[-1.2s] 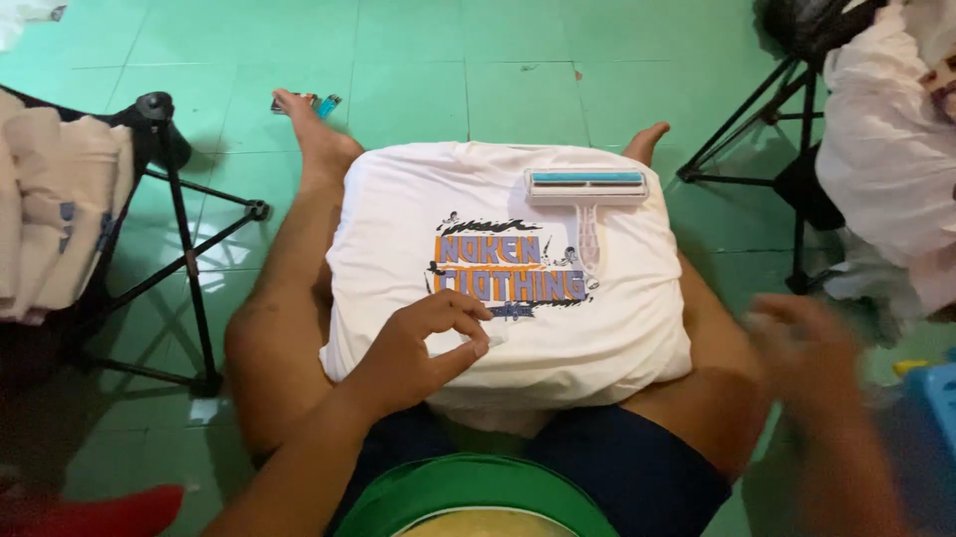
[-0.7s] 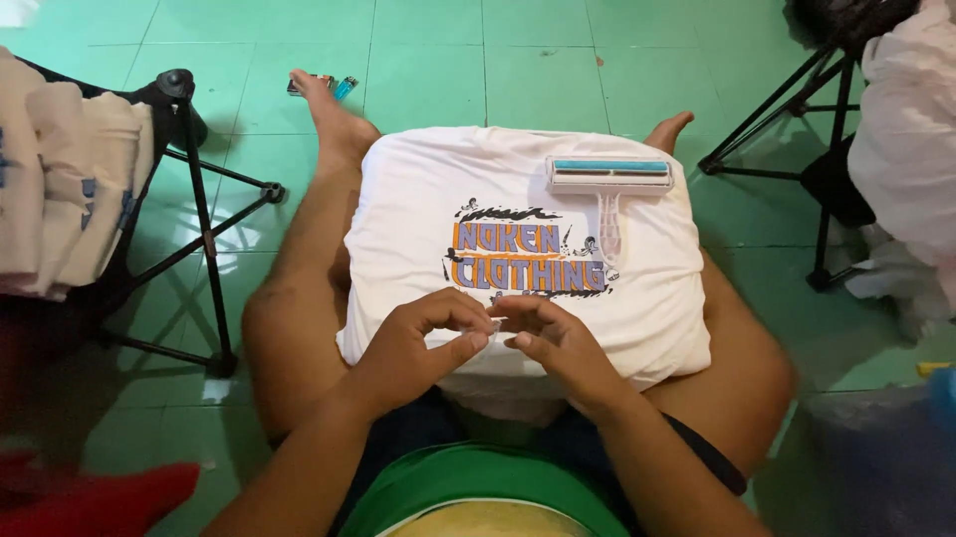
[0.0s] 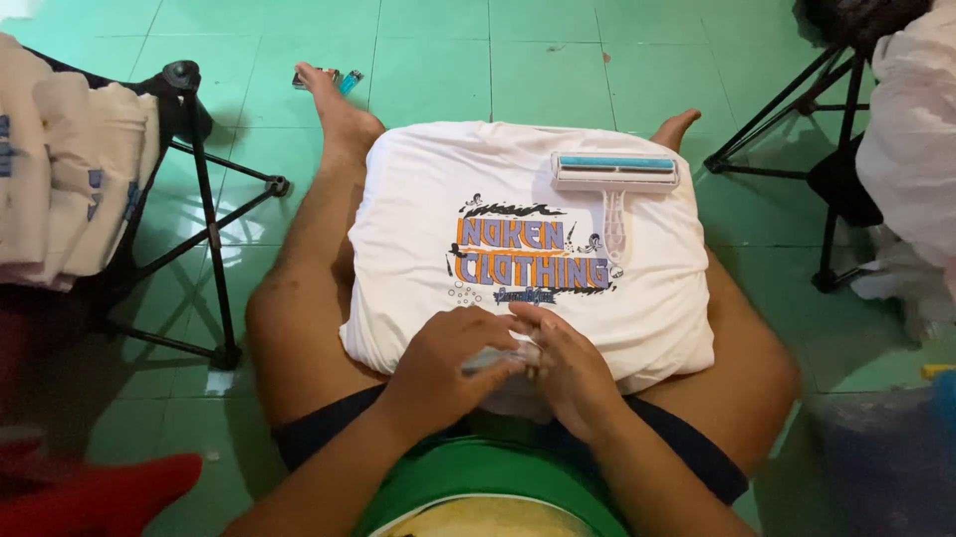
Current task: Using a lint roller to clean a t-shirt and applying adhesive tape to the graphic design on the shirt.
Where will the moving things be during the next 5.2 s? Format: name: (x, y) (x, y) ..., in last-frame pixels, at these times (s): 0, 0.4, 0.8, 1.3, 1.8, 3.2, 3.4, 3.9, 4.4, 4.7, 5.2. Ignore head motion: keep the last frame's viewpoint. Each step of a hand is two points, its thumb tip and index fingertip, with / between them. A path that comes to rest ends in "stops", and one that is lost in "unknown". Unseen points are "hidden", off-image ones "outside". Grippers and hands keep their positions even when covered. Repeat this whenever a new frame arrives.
strip of clear adhesive tape: (508, 358) (523, 355) (524, 371) (519, 361) (513, 355) (504, 357) (505, 363) (499, 356) (511, 360) (505, 352) (508, 346)
left hand: (518, 359)/(519, 344) (519, 374)/(517, 369) (515, 373)/(522, 368) (515, 374)/(512, 350) (507, 372)/(508, 334) (505, 367)/(516, 345) (505, 370)/(506, 364) (504, 377)/(511, 339) (507, 364)/(501, 348) (507, 351)/(502, 347) (499, 345)/(506, 343)
right hand: (543, 318)/(513, 305) (535, 324)/(518, 319) (543, 327)/(531, 320) (540, 339)/(530, 335) (531, 348)/(523, 346) (521, 362)/(508, 362) (522, 364)/(504, 364) (524, 362)/(508, 372) (523, 366)/(507, 360) (515, 361)/(508, 344) (516, 347)/(507, 349)

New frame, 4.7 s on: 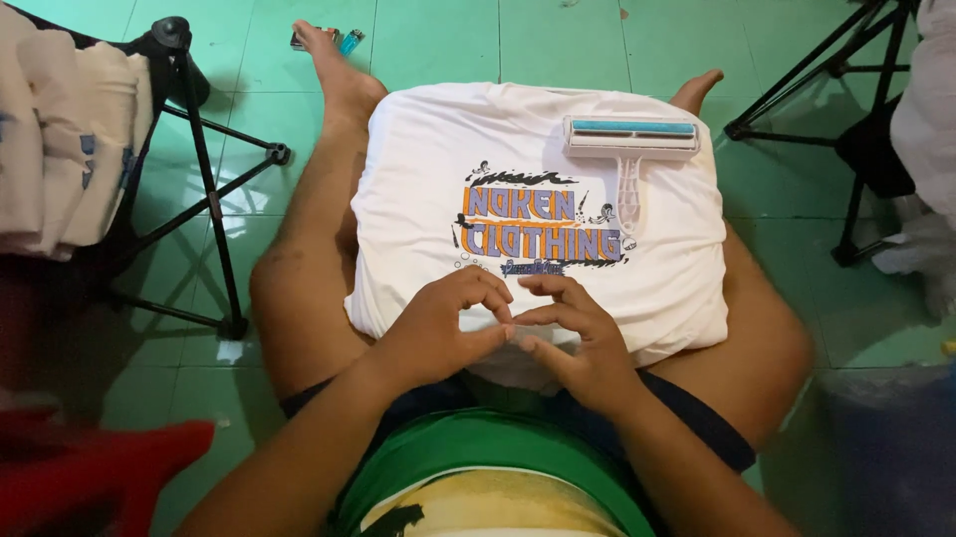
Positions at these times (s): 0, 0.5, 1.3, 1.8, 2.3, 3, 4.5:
strip of clear adhesive tape: (511, 331) (513, 325) (502, 221) (498, 223) (566, 209) (547, 214) (495, 192)
left hand: (513, 330)/(507, 326) (505, 324)/(511, 322) (482, 258)/(478, 217) (467, 251)/(463, 211) (466, 255)/(460, 211) (468, 256)/(463, 213) (473, 244)/(463, 216)
right hand: (521, 340)/(514, 323) (522, 325)/(513, 327) (524, 225)/(521, 224) (520, 232)/(517, 229) (584, 214)/(578, 207) (557, 218)/(551, 214) (508, 199)/(500, 192)

